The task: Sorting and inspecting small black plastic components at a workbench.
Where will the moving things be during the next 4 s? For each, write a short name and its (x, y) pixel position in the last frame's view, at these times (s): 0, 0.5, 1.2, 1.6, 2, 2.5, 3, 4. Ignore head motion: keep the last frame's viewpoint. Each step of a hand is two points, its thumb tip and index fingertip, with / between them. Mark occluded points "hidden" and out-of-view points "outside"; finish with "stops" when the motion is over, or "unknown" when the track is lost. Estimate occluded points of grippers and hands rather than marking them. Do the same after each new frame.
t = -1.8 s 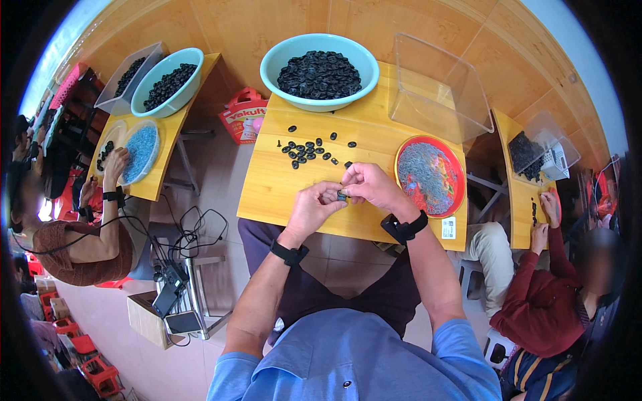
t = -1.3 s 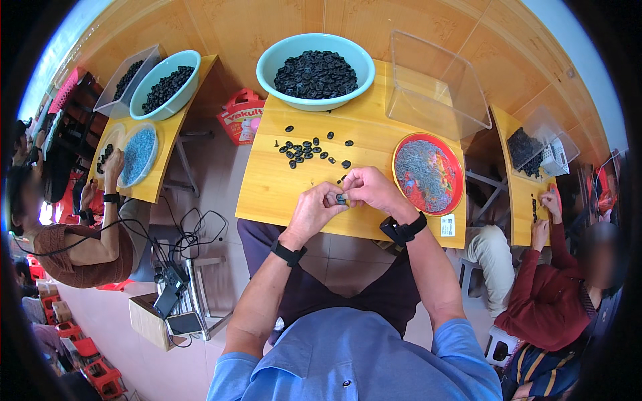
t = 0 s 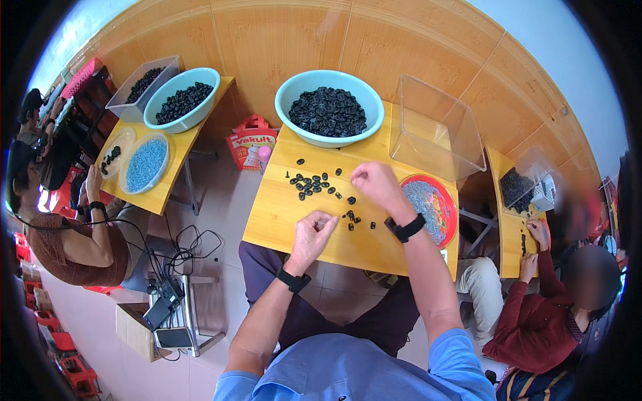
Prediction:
small black plastic plunger: (338, 195) (340, 209) (342, 227) (339, 225) stops
right hand: (358, 177)/(354, 174) (339, 196)/(339, 193) (341, 228)/(338, 228) (419, 221)/(418, 220) (419, 228)/(417, 227) (420, 216)/(420, 216) (350, 223)/(350, 224) (347, 224)/(345, 225)

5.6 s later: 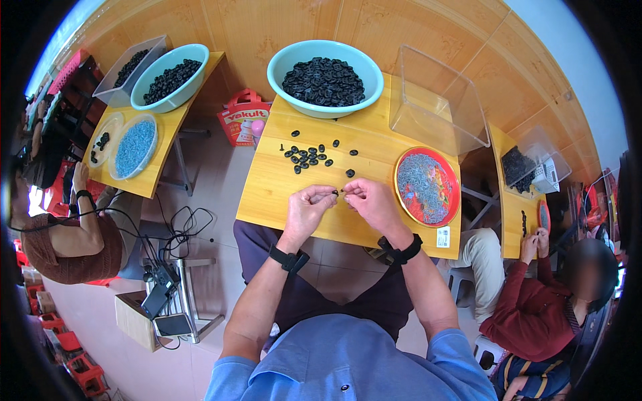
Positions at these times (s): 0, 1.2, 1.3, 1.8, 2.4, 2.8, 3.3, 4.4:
small black plastic plunger: (335, 192) (323, 182) (322, 181) (321, 181) (323, 184) (323, 183) (324, 184) hidden
black oval plastic shell: (329, 162) (329, 162) (329, 162) (330, 173) (331, 186) (335, 181) (330, 182) (335, 192)
left hand: (333, 197)/(333, 191) (322, 186)/(321, 179) (322, 185)/(320, 178) (320, 185)/(319, 178) (322, 187)/(320, 181) (322, 188)/(321, 182) (323, 188)/(322, 182) (334, 198)/(331, 188)
right hand: (347, 196)/(346, 191) (342, 161)/(341, 157) (335, 160)/(333, 155) (340, 172)/(341, 168) (337, 188)/(331, 182) (341, 184)/(336, 177) (336, 184)/(332, 179) (341, 188)/(338, 184)

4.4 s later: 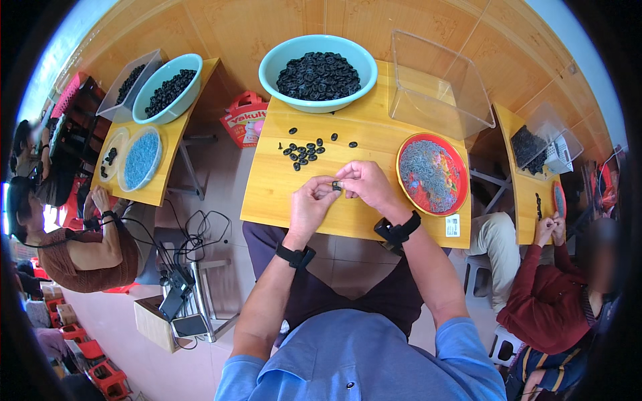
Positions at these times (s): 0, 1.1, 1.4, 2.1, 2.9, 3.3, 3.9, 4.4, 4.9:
black oval plastic shell: (337, 185) (342, 198) (345, 121) hidden hidden hidden hidden hidden hidden
small black plastic plunger: hidden hidden hidden hidden (350, 175) (339, 184) (334, 188) stops
left hand: (337, 191)/(333, 182) (346, 202)/(340, 196) (346, 198)/(345, 188) (343, 195)/(343, 189) (329, 184)/(329, 180) (335, 188)/(335, 183) (333, 190)/(331, 186) stops
right hand: (343, 181)/(341, 177) (347, 193)/(347, 188) (357, 131)/(351, 126) (334, 141)/(327, 140) (358, 176)/(355, 174) (344, 185)/(342, 185) (356, 190)/(354, 189) (418, 198)/(415, 192) (420, 189)/(415, 187)

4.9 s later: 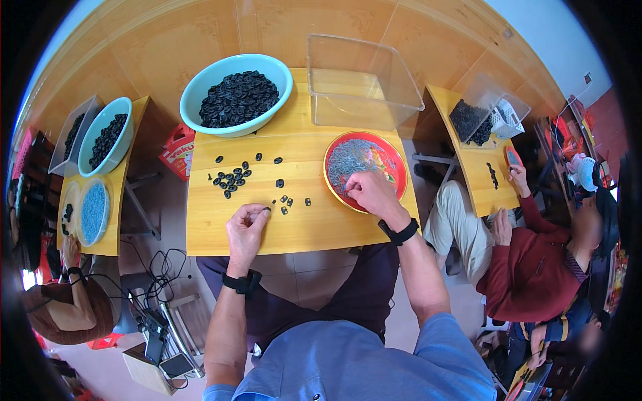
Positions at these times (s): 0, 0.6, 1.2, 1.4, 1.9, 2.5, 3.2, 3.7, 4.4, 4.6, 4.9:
black oval plastic shell: (259, 156) (259, 156) (259, 156) (259, 156) (259, 156) (259, 156) (259, 156) (263, 167) (270, 182) (267, 185) (265, 197)
right hand: (356, 190)/(351, 189) (352, 191)/(348, 191) (353, 190)/(353, 191) (359, 185)/(358, 185) (291, 201)/(288, 197) (283, 204)/(280, 200) (281, 195)/(280, 190) (267, 151)/(270, 149) (274, 181)/(271, 179) (274, 185)/(272, 181) (271, 198)/(269, 193)

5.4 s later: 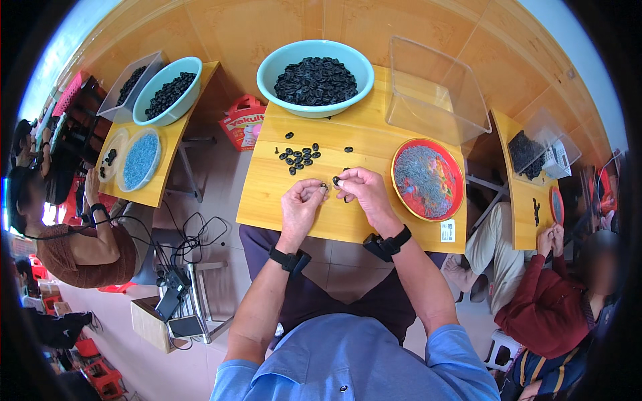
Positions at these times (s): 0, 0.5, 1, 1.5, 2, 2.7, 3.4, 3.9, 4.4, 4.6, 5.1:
black oval plastic shell: (336, 180) (333, 182) (329, 185) (328, 185) (330, 186) (338, 198) (339, 200) (337, 195) stops
right hand: (341, 182)/(339, 179) (337, 183)/(337, 180) (336, 185)/(334, 184) (334, 184)/(333, 182) (335, 186)/(335, 186) (342, 193)/(342, 189) stops

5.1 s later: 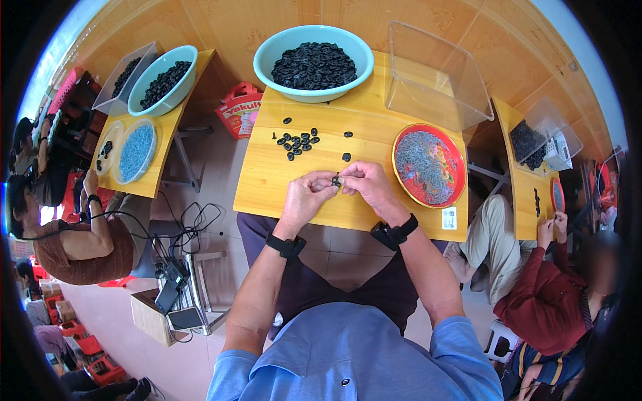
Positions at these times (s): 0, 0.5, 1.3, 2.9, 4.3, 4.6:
black oval plastic shell: (336, 180) (336, 179) (339, 184) (342, 195) hidden hidden
small black plastic piece: (314, 140) (314, 140) (314, 140) (314, 140) (320, 146) (327, 167)
left hand: (335, 188)/(334, 177) (335, 186)/(333, 176) (337, 189)/(336, 179) (345, 199)/(340, 191) (333, 180)/(328, 179) (329, 174)/(324, 162)
right hand: (342, 180)/(340, 178) (342, 179)/(340, 176) (345, 181)/(342, 180) (346, 189)/(347, 186) (328, 146)/(328, 142) (336, 165)/(336, 164)

